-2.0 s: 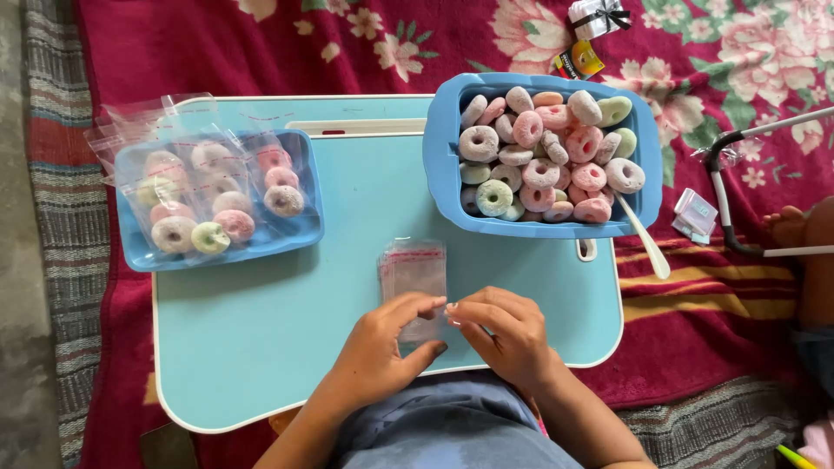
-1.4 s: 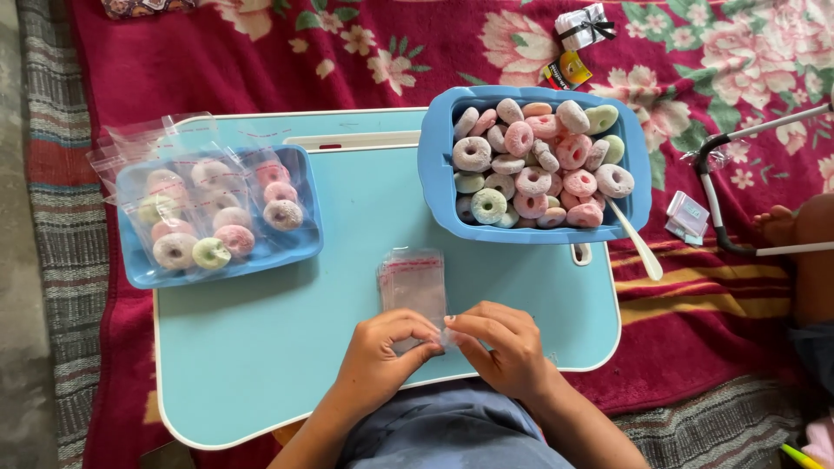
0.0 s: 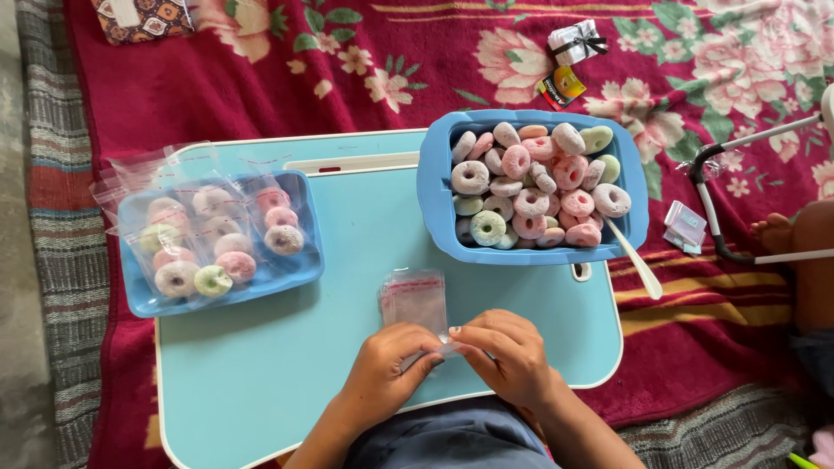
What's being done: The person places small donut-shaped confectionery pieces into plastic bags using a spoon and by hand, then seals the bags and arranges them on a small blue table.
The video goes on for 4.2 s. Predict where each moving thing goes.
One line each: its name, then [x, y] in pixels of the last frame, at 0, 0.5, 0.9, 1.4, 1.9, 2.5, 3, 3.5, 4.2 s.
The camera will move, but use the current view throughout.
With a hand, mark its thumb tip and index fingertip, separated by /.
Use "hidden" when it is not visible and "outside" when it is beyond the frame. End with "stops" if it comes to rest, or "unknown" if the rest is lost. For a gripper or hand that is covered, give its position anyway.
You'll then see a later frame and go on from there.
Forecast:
small clear plastic bag: [439, 347] [441, 347] [446, 344] [435, 326] [417, 311] [422, 323] [429, 351] [421, 355] [413, 354]
white donut candy: [567, 138] [567, 138] [567, 138] [567, 138] [526, 202] [444, 310] [444, 345] [429, 348] [416, 349]
left hand: [442, 355]/[443, 355] [441, 354]/[439, 357] [440, 348]/[438, 353] [421, 341]/[419, 344] [408, 327]/[404, 328] [420, 329]/[417, 327] [446, 375]/[443, 339] [437, 362]/[435, 342] [433, 365]/[432, 341]
right hand: [457, 346]/[453, 335] [458, 345]/[454, 337] [470, 341]/[468, 333] [567, 158]/[589, 113] [547, 214]/[564, 184] [459, 316]/[442, 287] [456, 350]/[440, 319] [447, 361]/[433, 338] [431, 357]/[417, 349]

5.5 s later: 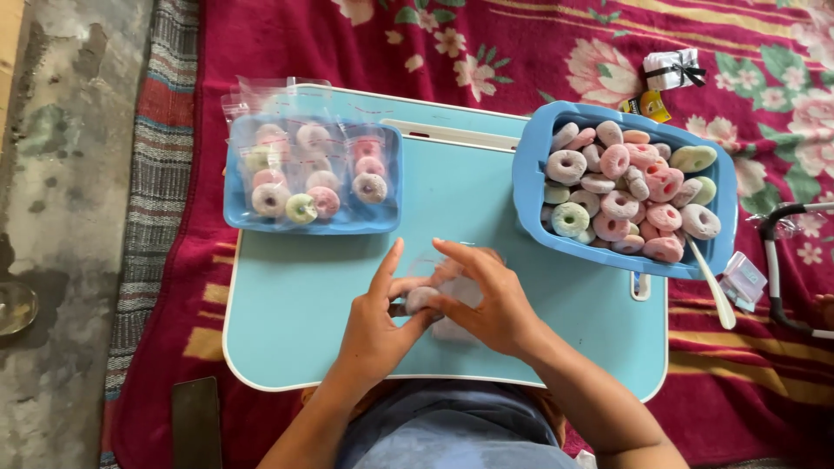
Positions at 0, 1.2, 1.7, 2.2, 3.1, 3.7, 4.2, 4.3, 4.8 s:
small clear plastic bag: [424, 294] [367, 193] [362, 192] [363, 187] [362, 185] [364, 175] [364, 168] stops
white donut candy: [421, 301] [367, 207] [363, 205] [364, 200] [366, 196] [366, 186] [366, 179] stops
pile of bagged donut candies: [294, 167] [294, 167] [294, 167] [294, 167] [293, 165] [294, 158] [293, 154] stops
left hand: [439, 312]/[398, 239] [404, 310]/[385, 268] [396, 283]/[370, 239] [391, 283]/[367, 237] [327, 255]/[322, 223] [322, 251]/[321, 226] [323, 244]/[319, 225] stops
right hand: [430, 296]/[436, 246] [381, 185]/[379, 149] [367, 211]/[366, 215] [369, 207]/[365, 207] [368, 217]/[356, 220] [376, 218]/[353, 209] [379, 220]/[351, 204] stops

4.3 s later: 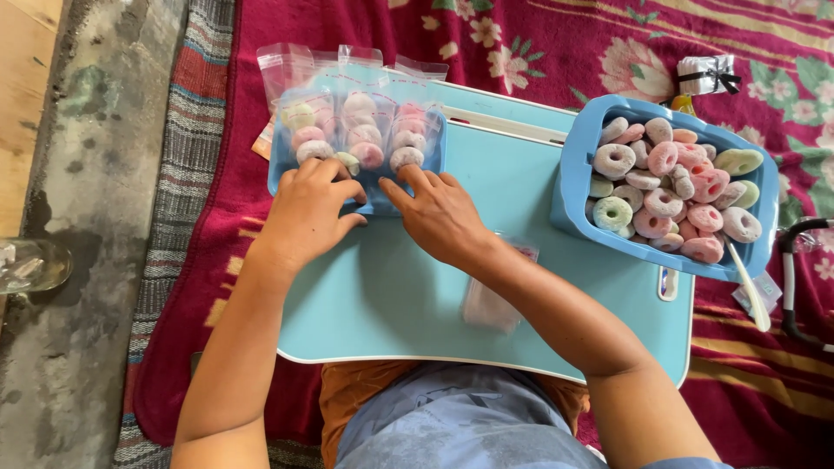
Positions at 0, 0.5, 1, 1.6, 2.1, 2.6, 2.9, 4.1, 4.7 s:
small clear plastic bag: hidden hidden hidden hidden [492, 283] [492, 283] [492, 285] [504, 309] [502, 302]
left hand: [355, 222]/[353, 202] [356, 221]/[352, 206] [355, 222]/[352, 206] [350, 231]/[353, 198] [405, 268]/[409, 245] [502, 297]/[502, 291] [507, 293]/[502, 297] [532, 299]/[527, 308] [511, 287]/[508, 293]
right hand: [414, 203]/[389, 186] [414, 208]/[383, 183] [413, 212]/[384, 186] [416, 232]/[394, 200] [501, 263]/[505, 265] [539, 289]/[536, 285] [538, 289]/[535, 283] [532, 306]/[569, 266] [643, 233]/[632, 241]

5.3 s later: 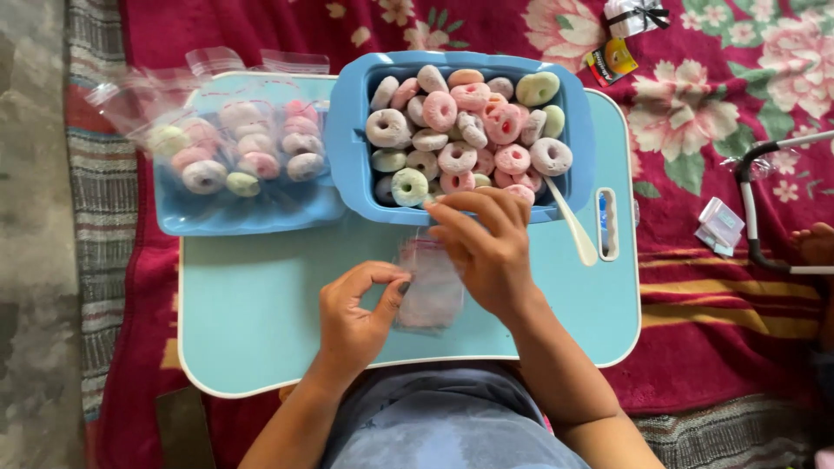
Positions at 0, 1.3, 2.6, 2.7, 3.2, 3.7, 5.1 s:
small clear plastic bag: [427, 280] [433, 268] [428, 248] [430, 247] [429, 254] [427, 264] [444, 265]
pale pink donut candy: [457, 158] [457, 158] [449, 154] [453, 146] [449, 187] stops
left hand: [404, 277]/[405, 283] [427, 256]/[421, 258] [406, 250]/[391, 239] [407, 249]/[392, 239] [399, 250]/[391, 234] [408, 271]/[395, 240] [439, 285]/[442, 290]
right hand: [438, 220]/[431, 211] [448, 264]/[441, 257] [458, 164]/[448, 149] [461, 151]/[451, 142] [433, 267]/[435, 195] [428, 280]/[434, 221] [450, 270]/[441, 253]

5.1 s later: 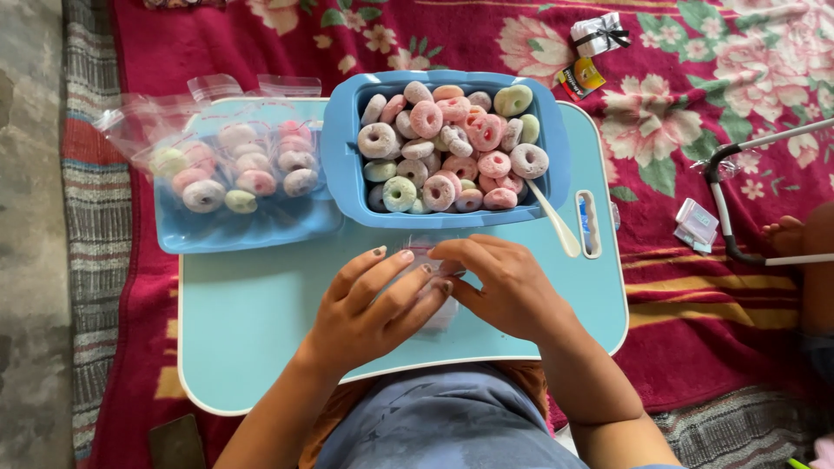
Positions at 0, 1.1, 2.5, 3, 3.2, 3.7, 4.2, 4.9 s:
white plastic spoon: [553, 218] [553, 218] [553, 218] [553, 218] [553, 218] [542, 217] [523, 204] [604, 138]
small clear plastic bag: [438, 271] [434, 264] [440, 269] [433, 278] [433, 277] [410, 269] [397, 278] [380, 269]
left hand: [434, 285]/[437, 288] [404, 277]/[432, 267] [427, 282]/[434, 268] [417, 289]/[426, 295] [417, 287]/[416, 297] [386, 271]/[384, 270] [371, 289]/[367, 289] [339, 281]/[349, 287]
right hand: [444, 272]/[434, 254] [451, 263]/[440, 227] [460, 268]/[451, 238] [463, 284]/[450, 257] [476, 285]/[471, 260] [528, 237]/[536, 213] [519, 249]/[519, 246] [649, 205]/[643, 202]

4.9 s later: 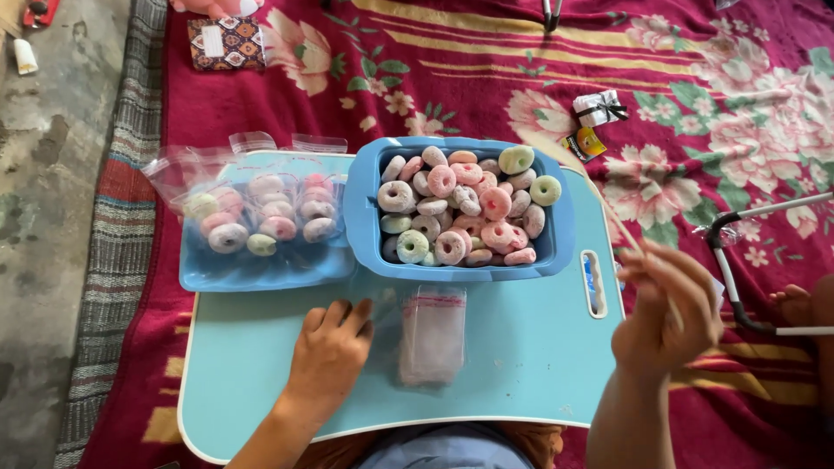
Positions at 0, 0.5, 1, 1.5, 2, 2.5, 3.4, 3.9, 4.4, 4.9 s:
white plastic spoon: [607, 208] [594, 203] [591, 211] [590, 233] [513, 291] [557, 284] [511, 309] [527, 294] [548, 276] [492, 267]
small clear plastic bag: [388, 319] [393, 335] [416, 342] [419, 330] [427, 334] [436, 312] [435, 308] [435, 299] [429, 286] [439, 329]
green donut candy: [516, 159] [512, 189] [509, 205] [506, 218] [505, 233] [508, 222] [441, 283] [444, 271] [428, 257] [460, 301]
left hand: [347, 329]/[357, 336] [363, 329]/[367, 332] [396, 346]/[388, 350] [401, 334]/[397, 336] [403, 337]/[400, 340] [426, 319]/[412, 317] [441, 317]/[432, 311] [438, 303]/[426, 303] [426, 285]/[421, 290] [459, 334]/[451, 327]
right hand: [652, 272]/[646, 269] [675, 265]/[668, 246] [673, 239]/[684, 226] [663, 261]/[674, 242] [458, 386]/[478, 357] [598, 375]/[589, 339] [584, 410]/[588, 418] [582, 410]/[591, 428] [590, 367]/[573, 387] [502, 373]/[515, 307]

